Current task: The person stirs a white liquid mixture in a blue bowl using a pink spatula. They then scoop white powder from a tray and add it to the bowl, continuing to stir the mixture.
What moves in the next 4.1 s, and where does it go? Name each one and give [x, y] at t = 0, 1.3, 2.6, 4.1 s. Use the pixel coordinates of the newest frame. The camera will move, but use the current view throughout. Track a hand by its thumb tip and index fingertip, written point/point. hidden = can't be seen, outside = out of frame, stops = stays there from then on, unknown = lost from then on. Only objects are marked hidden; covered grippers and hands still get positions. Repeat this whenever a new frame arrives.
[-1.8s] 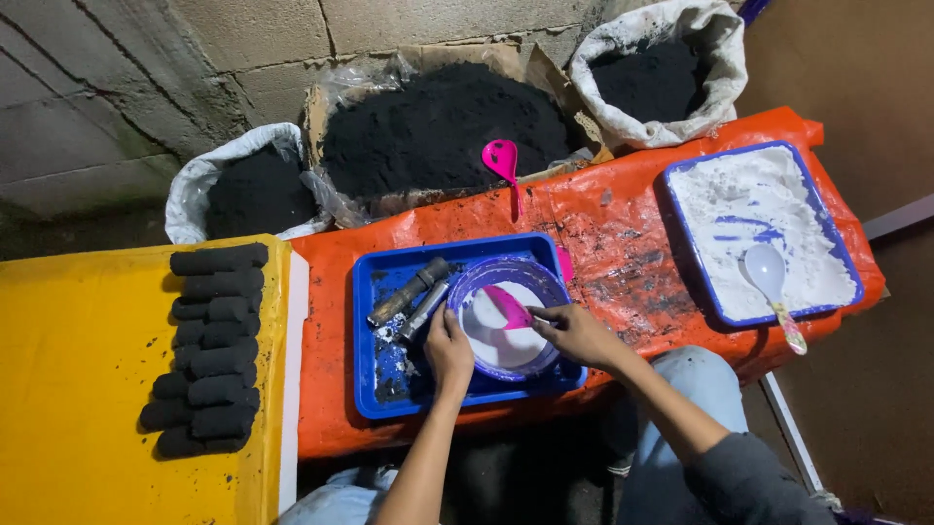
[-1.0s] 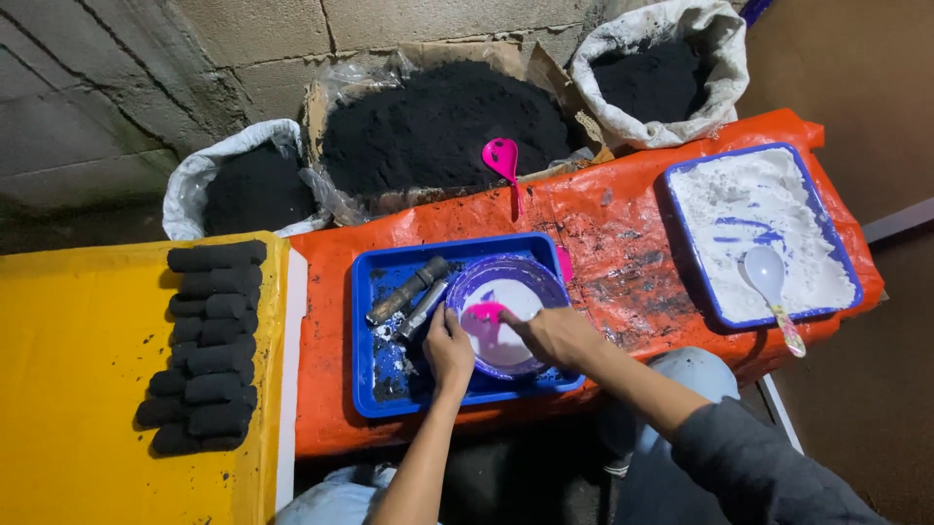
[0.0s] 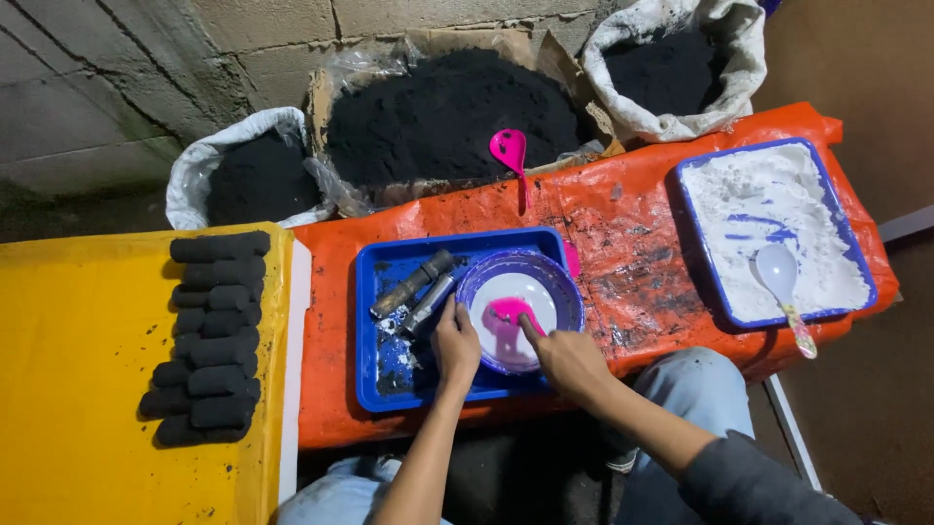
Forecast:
pink plastic spatula spoon: [512, 311] [507, 324] [500, 306] [506, 333]
right hand: [551, 354]/[524, 318] [527, 337]/[524, 332] [524, 340]/[513, 323] [537, 352]/[534, 354]

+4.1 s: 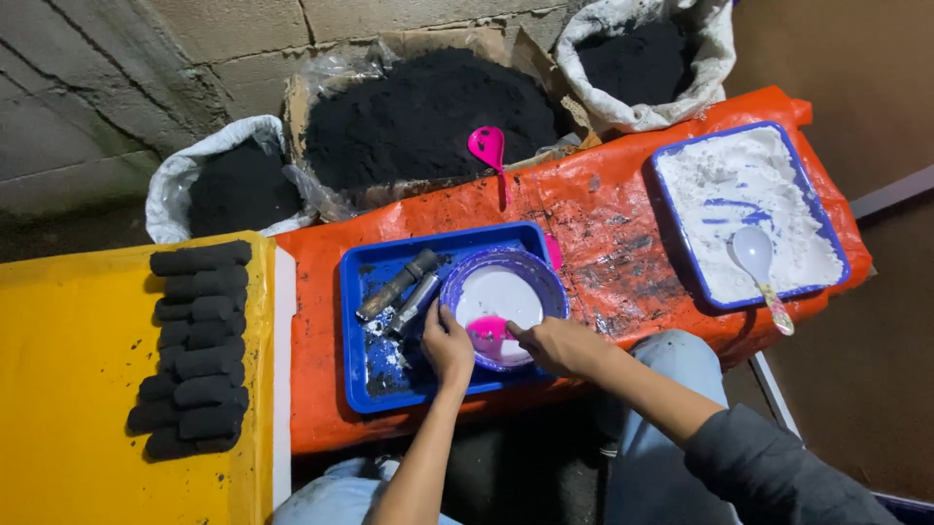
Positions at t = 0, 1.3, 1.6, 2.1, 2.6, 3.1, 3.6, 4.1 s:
pink plastic spatula spoon: [490, 328] [483, 315] [511, 347] [551, 324] [511, 293] [493, 335] [544, 323] [493, 299]
right hand: [521, 346]/[519, 348] [507, 324]/[507, 329] [555, 365]/[552, 365] [594, 344]/[599, 351] [541, 315]/[552, 324] [533, 360]/[544, 367] [584, 335]/[591, 339] [524, 330]/[535, 343]

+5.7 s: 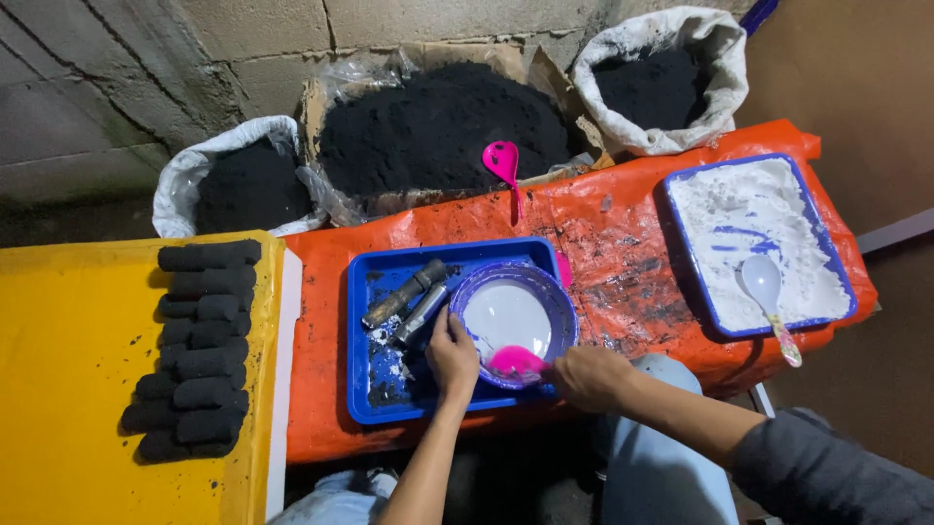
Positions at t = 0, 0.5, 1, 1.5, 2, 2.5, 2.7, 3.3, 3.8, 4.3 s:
pink plastic spatula spoon: [517, 362] [546, 328] [495, 327] [559, 348] [513, 308] [522, 359] [549, 350] [528, 308] [529, 301] [499, 349]
right hand: [565, 383]/[572, 391] [585, 347]/[590, 354] [537, 363]/[543, 368] [606, 370]/[610, 367] [546, 335]/[554, 350] [571, 372]/[577, 380] [594, 358]/[600, 365] [563, 329]/[565, 322] [542, 334]/[539, 326] [535, 359]/[528, 359]

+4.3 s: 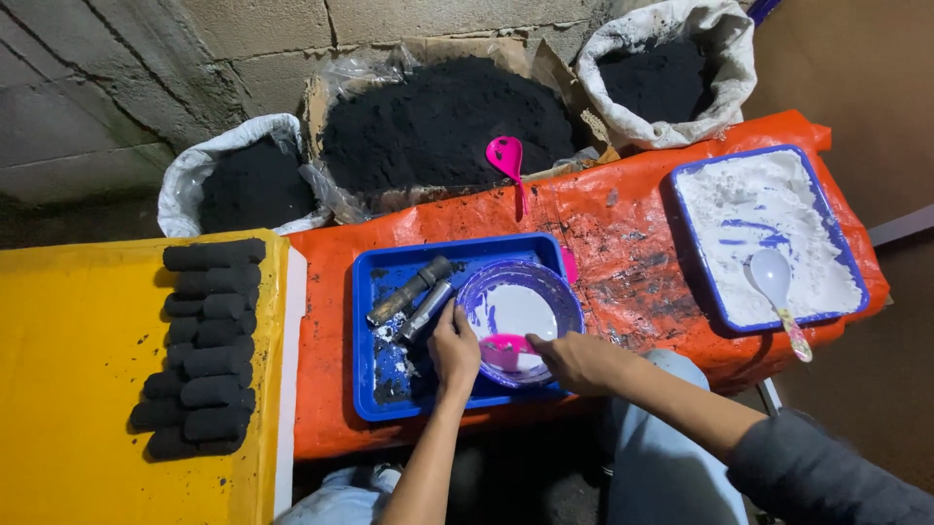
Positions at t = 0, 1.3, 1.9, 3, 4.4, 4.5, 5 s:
pink plastic spatula spoon: [506, 347] [518, 359] [543, 299] [537, 294] [518, 317] [527, 311] [556, 311]
right hand: [542, 356]/[536, 356] [561, 391]/[555, 362] [564, 332]/[568, 329] [562, 324]/[557, 315] [537, 335]/[538, 345] [547, 335]/[549, 335] [576, 342]/[582, 347]

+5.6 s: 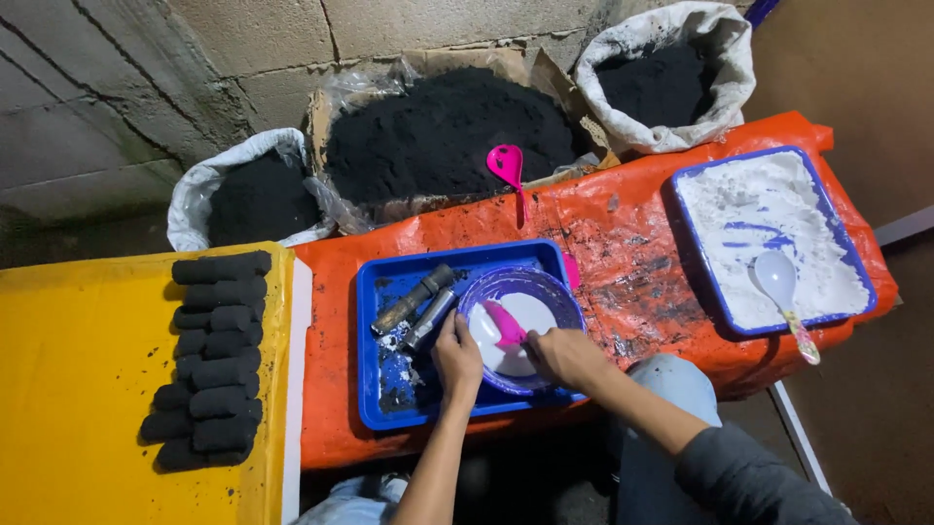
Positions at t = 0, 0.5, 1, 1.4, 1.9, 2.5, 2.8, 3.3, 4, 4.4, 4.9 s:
pink plastic spatula spoon: [506, 325] [522, 319] [551, 310] [510, 315] [552, 372] [505, 318] [536, 310] [537, 375] [527, 312] [555, 352] [504, 342]
right hand: [532, 351]/[538, 346] [555, 347]/[561, 347] [587, 341]/[584, 338] [551, 355]/[542, 347] [600, 389]/[596, 391] [543, 352]/[524, 320] [570, 336]/[557, 314] [581, 393]/[569, 392] [564, 334]/[553, 311] [590, 377]/[585, 364] [548, 374]/[525, 336]

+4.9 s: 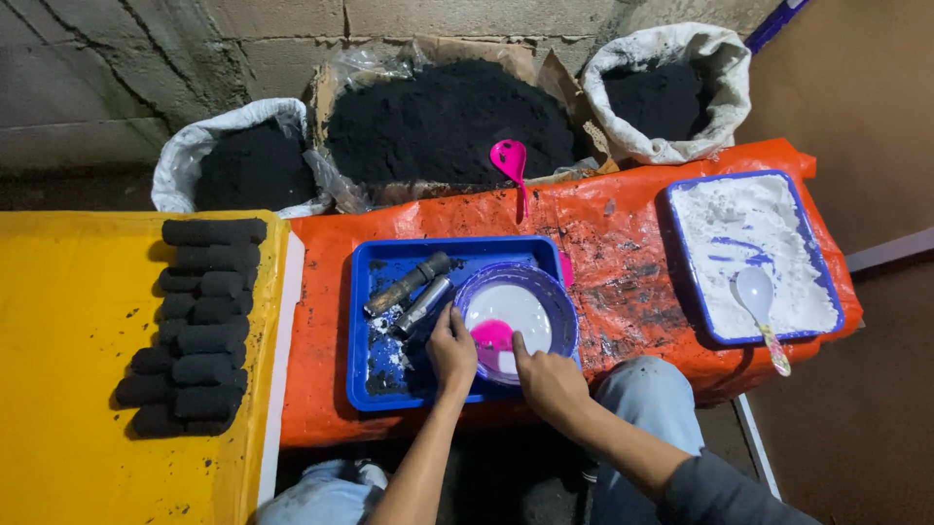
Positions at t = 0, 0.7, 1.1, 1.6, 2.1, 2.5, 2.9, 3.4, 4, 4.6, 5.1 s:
pink plastic spatula spoon: [495, 337] [541, 340] [515, 363] [506, 305] [532, 351] [527, 363] [504, 307] [538, 328] [496, 320] [550, 326] [532, 294]
right hand: [536, 371]/[516, 332] [578, 367]/[571, 363] [560, 397]/[538, 357] [544, 337]/[533, 308] [572, 375]/[559, 355] [570, 374]/[540, 345] [540, 333]/[531, 306] [565, 348]/[566, 349] [523, 332]/[528, 343] [577, 359]/[584, 359] [552, 320]/[554, 317]

